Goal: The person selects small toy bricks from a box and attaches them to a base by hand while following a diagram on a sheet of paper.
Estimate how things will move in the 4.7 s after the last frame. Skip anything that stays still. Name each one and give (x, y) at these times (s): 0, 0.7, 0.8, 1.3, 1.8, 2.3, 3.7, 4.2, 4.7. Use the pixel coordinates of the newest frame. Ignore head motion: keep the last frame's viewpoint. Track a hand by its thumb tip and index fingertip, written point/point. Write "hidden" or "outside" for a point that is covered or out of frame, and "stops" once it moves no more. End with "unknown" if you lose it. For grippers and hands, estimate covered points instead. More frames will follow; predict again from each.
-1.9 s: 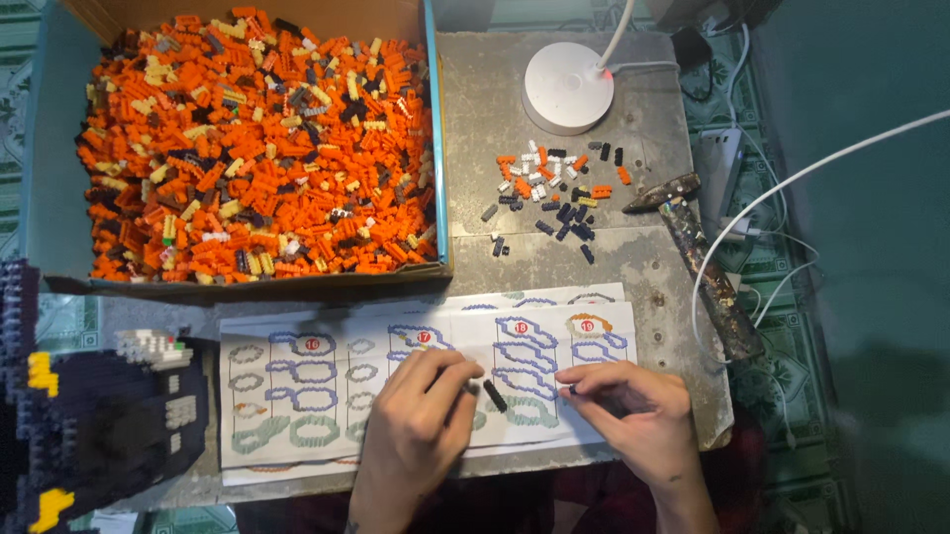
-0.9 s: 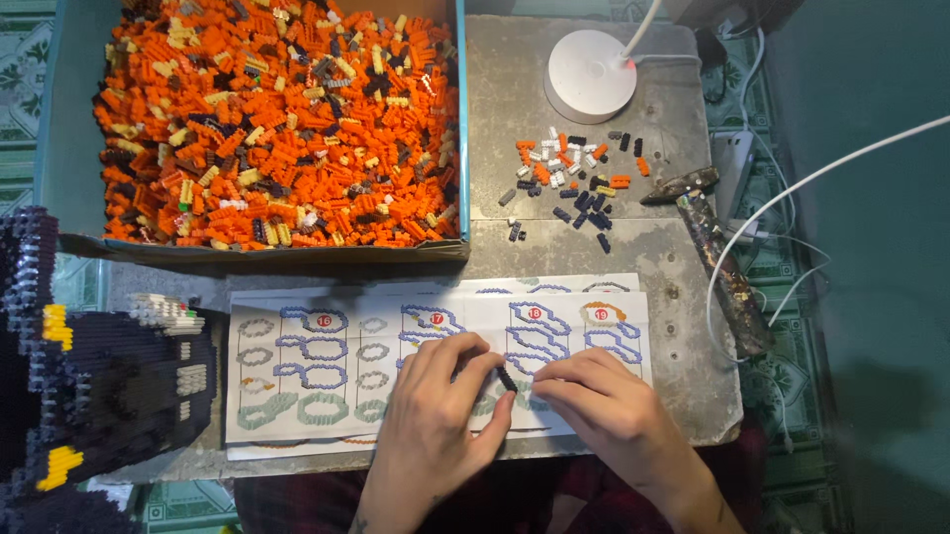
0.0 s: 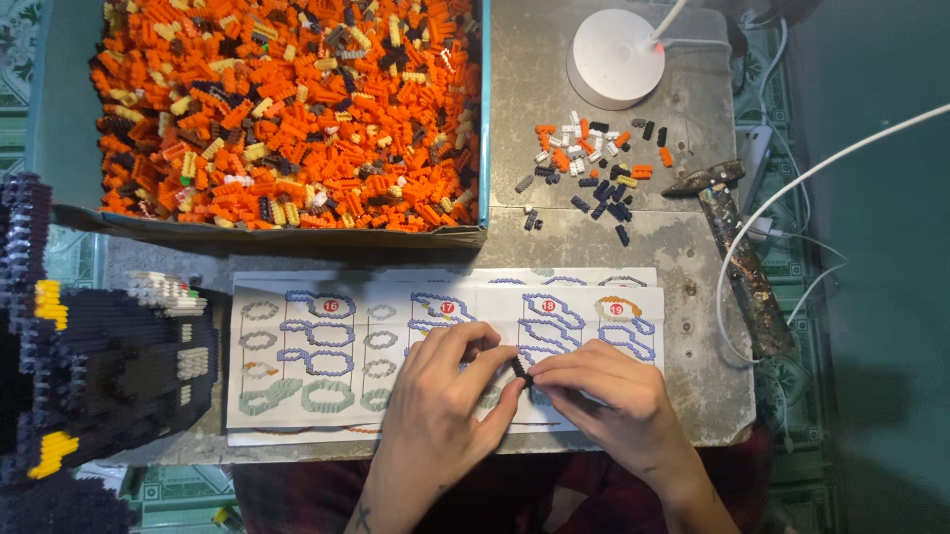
left hand: (519, 381)/(511, 351) (517, 382)/(514, 353) (516, 383)/(515, 353) (509, 391)/(520, 357) (513, 392)/(519, 359) (515, 392)/(521, 361) (518, 406)/(519, 375) (508, 399)/(518, 372) (503, 402)/(510, 376)
right hand: (535, 391)/(538, 384) (534, 393)/(536, 384) (531, 392)/(536, 389) (544, 413)/(532, 401) (525, 396)/(542, 397) (536, 395)/(532, 393) (530, 407)/(536, 404) (545, 400)/(533, 403) (520, 396)/(536, 396)

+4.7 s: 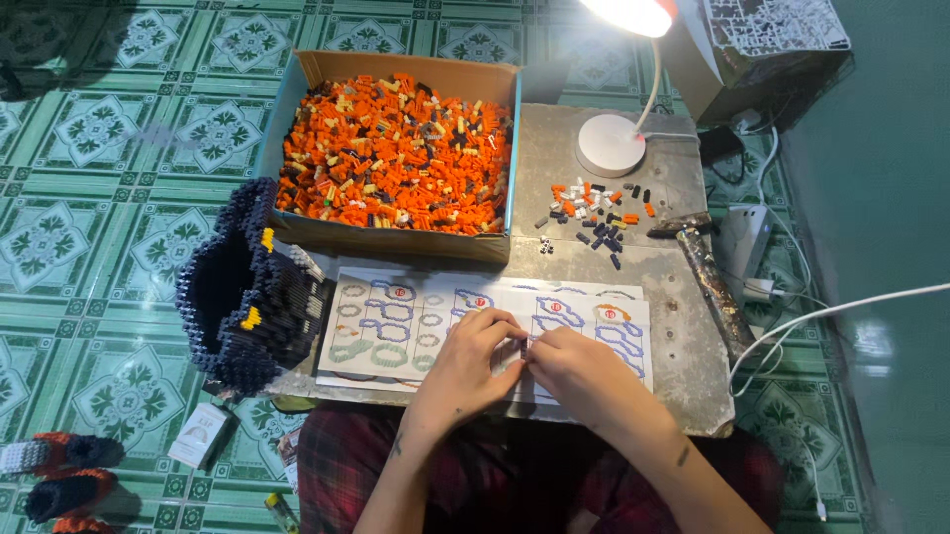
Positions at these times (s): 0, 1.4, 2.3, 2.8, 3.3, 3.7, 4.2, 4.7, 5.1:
left hand: (518, 360)/(523, 341) (523, 362)/(526, 336) (521, 359)/(524, 340) (513, 355)/(518, 345) (524, 362)/(504, 357) (523, 358)/(514, 347) (514, 350)/(517, 342) stops
right hand: (532, 367)/(545, 368) (537, 366)/(537, 363) (546, 374)/(548, 375) (542, 373)/(528, 371) (546, 358)/(533, 353) (545, 355)/(538, 340) (541, 356)/(536, 345) (544, 355)/(535, 350) (610, 263)/(617, 260)

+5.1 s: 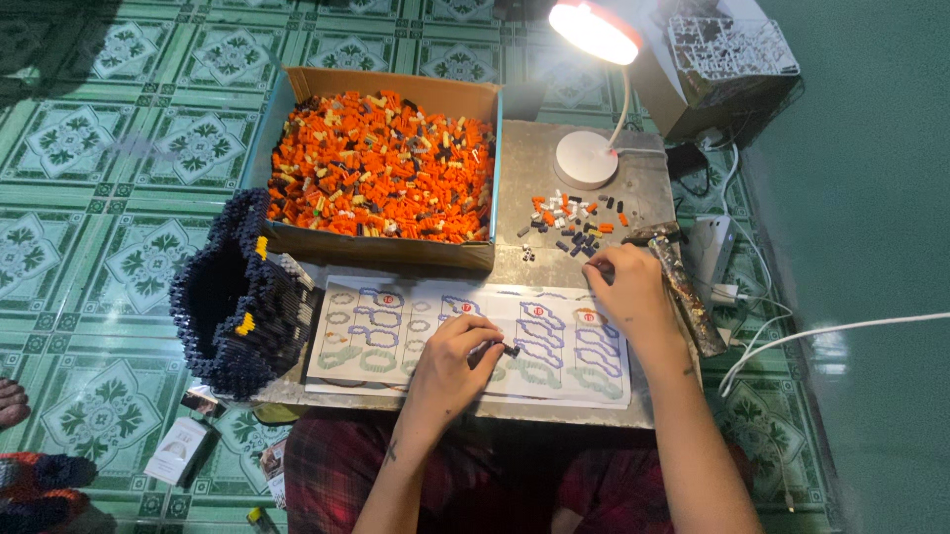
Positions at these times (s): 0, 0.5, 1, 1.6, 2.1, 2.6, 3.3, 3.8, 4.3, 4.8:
dark navy toy brick: (595, 267) (541, 338) (538, 337) (541, 342) (533, 342) (512, 326) (509, 328) hidden hidden hidden
right hand: (586, 269)/(592, 266) (547, 341)/(543, 336) (544, 343)/(539, 337) (548, 346)/(545, 348) (540, 356)/(540, 350) (525, 348)/(523, 340) (526, 351)/(523, 342) (528, 353)/(529, 352) (558, 322)/(548, 313) (578, 253)/(581, 246)

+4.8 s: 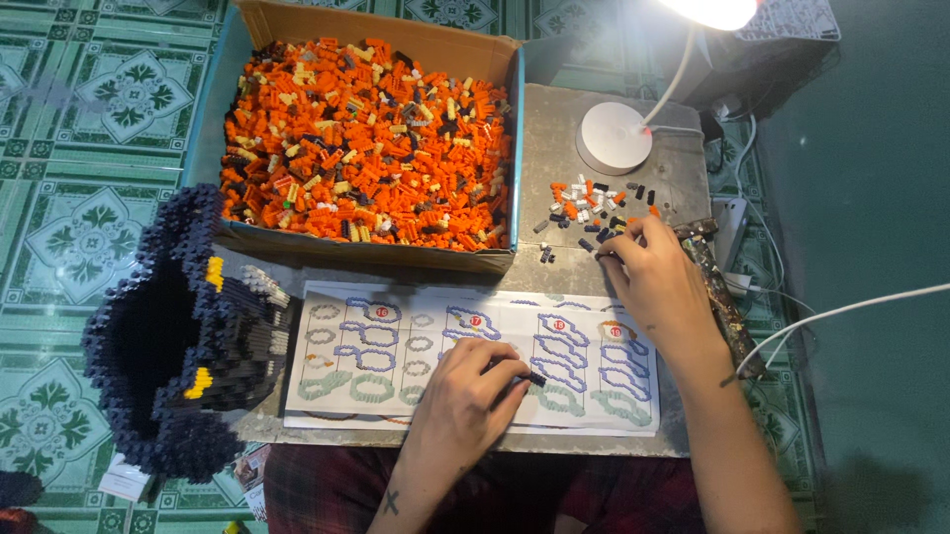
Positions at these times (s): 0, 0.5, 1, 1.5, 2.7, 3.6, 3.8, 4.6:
dark navy toy brick: (600, 254) (591, 374) (581, 385) (581, 384) (581, 384) (575, 384) (565, 382) (549, 381)
right hand: (605, 260)/(610, 252) (595, 386)/(596, 374) (588, 398)/(587, 385) (589, 395)/(591, 382) (588, 393)/(590, 385) (581, 396)/(583, 386) (574, 395)/(575, 385) (557, 388)/(554, 377)

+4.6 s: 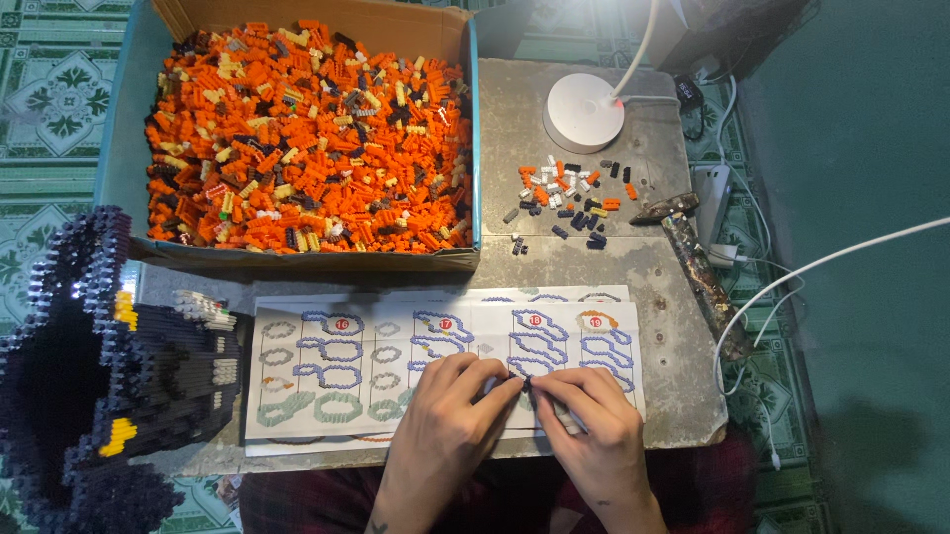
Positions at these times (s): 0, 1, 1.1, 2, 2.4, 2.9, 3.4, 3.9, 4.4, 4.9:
left hand: (520, 394)/(520, 384) (516, 398)/(519, 386) (515, 397)/(520, 387) (517, 401)/(519, 394) (516, 405)/(519, 394) (503, 402)/(509, 392) (502, 405)/(510, 395) (501, 400)/(508, 393) (480, 393)/(494, 367) (493, 390)/(493, 364)
right hand: (539, 391)/(535, 381) (537, 392)/(535, 390) (538, 391)/(536, 388) (538, 391)/(536, 399) (533, 397)/(530, 394) (545, 411)/(533, 387) (538, 411)/(527, 389) (548, 408)/(537, 392) (544, 397)/(544, 387) (547, 394)/(549, 386)

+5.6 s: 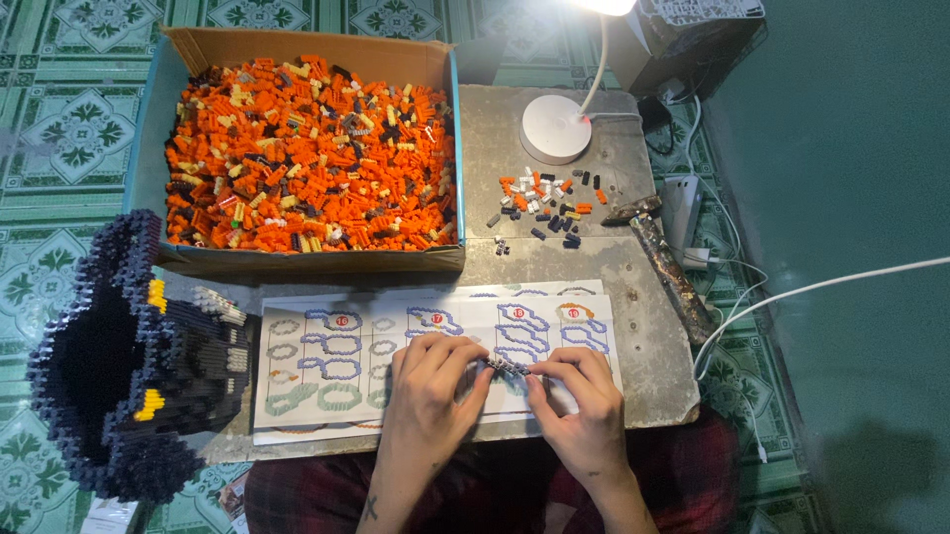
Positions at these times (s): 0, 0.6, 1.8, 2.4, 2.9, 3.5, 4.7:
dark toy brick assembly: (506, 365) (511, 374) (507, 376) (519, 377) stops
dark navy toy brick: (572, 237) (572, 237) (572, 237) (572, 237) (574, 239) hidden (536, 378)
left hand: (487, 373)/(486, 357) (484, 380)/(486, 366) (486, 372)/(486, 360) (502, 385)/(505, 368) (514, 381)/(512, 373) stops
right hand: (532, 375)/(532, 369) (538, 381)/(541, 381) (525, 384)/(531, 386) (529, 381)/(532, 379) (576, 253)/(572, 235) (583, 293)/(573, 278) (541, 386)/(544, 378)

